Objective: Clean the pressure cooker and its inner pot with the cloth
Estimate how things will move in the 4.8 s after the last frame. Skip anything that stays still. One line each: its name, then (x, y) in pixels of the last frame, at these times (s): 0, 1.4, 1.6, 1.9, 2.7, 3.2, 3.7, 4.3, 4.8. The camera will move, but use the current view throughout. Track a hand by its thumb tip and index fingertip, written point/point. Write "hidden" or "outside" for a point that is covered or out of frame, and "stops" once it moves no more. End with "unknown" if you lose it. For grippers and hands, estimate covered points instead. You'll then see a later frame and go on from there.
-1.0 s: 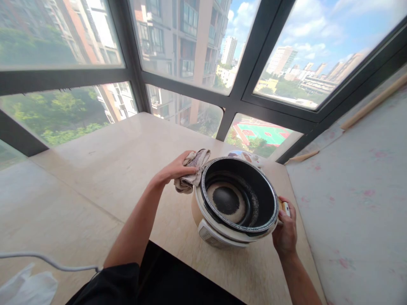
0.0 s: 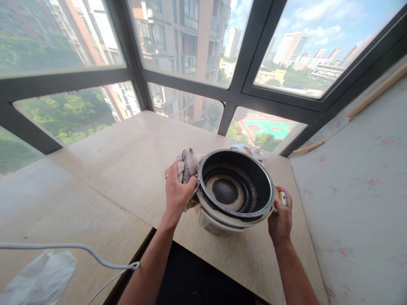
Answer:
beige patterned cloth: (188, 172) (201, 223) (193, 204) (187, 191) (186, 190) (177, 212) (181, 216) (203, 240) (279, 258)
left hand: (192, 177)/(182, 161) (190, 240)/(203, 204) (185, 220)/(197, 191) (180, 199)/(191, 176) (179, 196)/(195, 186) (175, 210)/(201, 192) (176, 219)/(196, 189) (182, 254)/(204, 216) (257, 278)/(270, 237)

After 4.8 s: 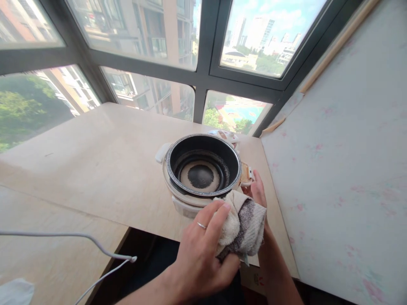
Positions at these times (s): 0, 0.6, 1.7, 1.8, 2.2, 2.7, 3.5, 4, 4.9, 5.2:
beige patterned cloth: (240, 225) (272, 214) (265, 196) (265, 197) (265, 192) (279, 195) (264, 237) (259, 251) (213, 247) (184, 235)
left hand: (224, 248)/(231, 209) (274, 250)/(256, 192) (204, 237)/(211, 224) (189, 223)/(196, 218) (158, 205)/(162, 203) unknown

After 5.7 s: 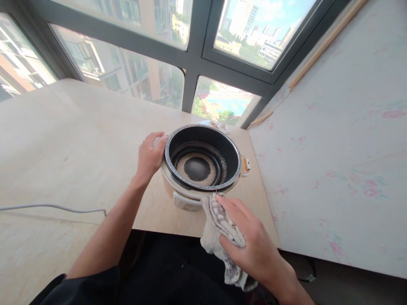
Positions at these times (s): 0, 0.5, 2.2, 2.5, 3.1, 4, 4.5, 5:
beige patterned cloth: (221, 236) (185, 239) (250, 226) (213, 223) (164, 206) (182, 218) (133, 210) (143, 186)
right hand: (225, 234)/(214, 198) (188, 228)/(184, 194) (254, 219)/(257, 203) (216, 225)/(212, 208) (155, 207)/(154, 189) (154, 207)/(149, 205) (128, 220)/(136, 190) (128, 242)/(138, 193)

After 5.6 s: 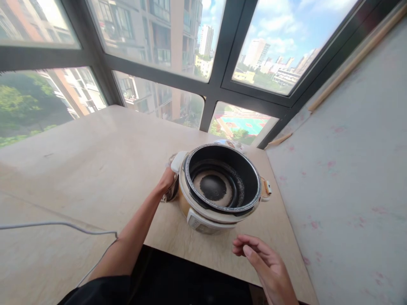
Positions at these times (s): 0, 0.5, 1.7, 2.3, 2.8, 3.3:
beige patterned cloth: (170, 180) (171, 205) (232, 246) (232, 248) (233, 251) (198, 230)
left hand: (179, 158)/(185, 158) (174, 199)/(175, 194) (263, 232)/(272, 229) unknown
right hand: (246, 247)/(239, 239) (276, 181)/(275, 178) unknown

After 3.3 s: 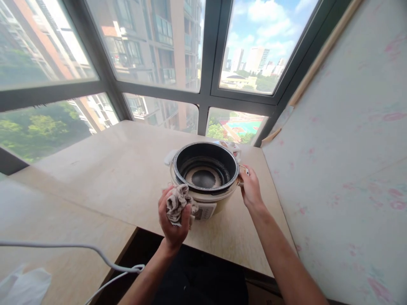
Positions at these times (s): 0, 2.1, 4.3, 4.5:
pressure cooker with black inner pot: (205, 177) (196, 178) (187, 179) (184, 177)
beige patterned cloth: (179, 205) (211, 224) (231, 189) (231, 182)
left hand: (188, 206)/(170, 194) (239, 234)/(220, 208) (160, 198)/(151, 201) (155, 190)/(149, 195)
right hand: (239, 171)/(240, 165) (234, 243)/(237, 221) (224, 189)/(233, 183) unknown

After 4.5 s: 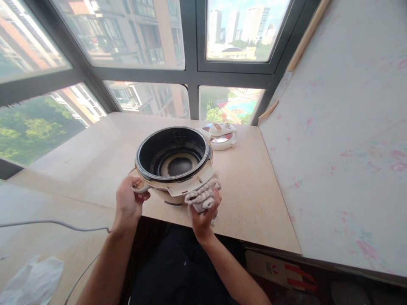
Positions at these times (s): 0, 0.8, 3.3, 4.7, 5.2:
pressure cooker with black inner pot: (174, 164) (177, 163) (157, 164) (170, 158) (167, 155)
beige patterned cloth: (223, 164) (221, 142) (207, 160) (212, 152) (206, 136)
left hand: (141, 179)/(135, 184) (139, 172)/(127, 169) (93, 158)/(116, 160) (118, 151)/(123, 154) (154, 179)/(160, 179)

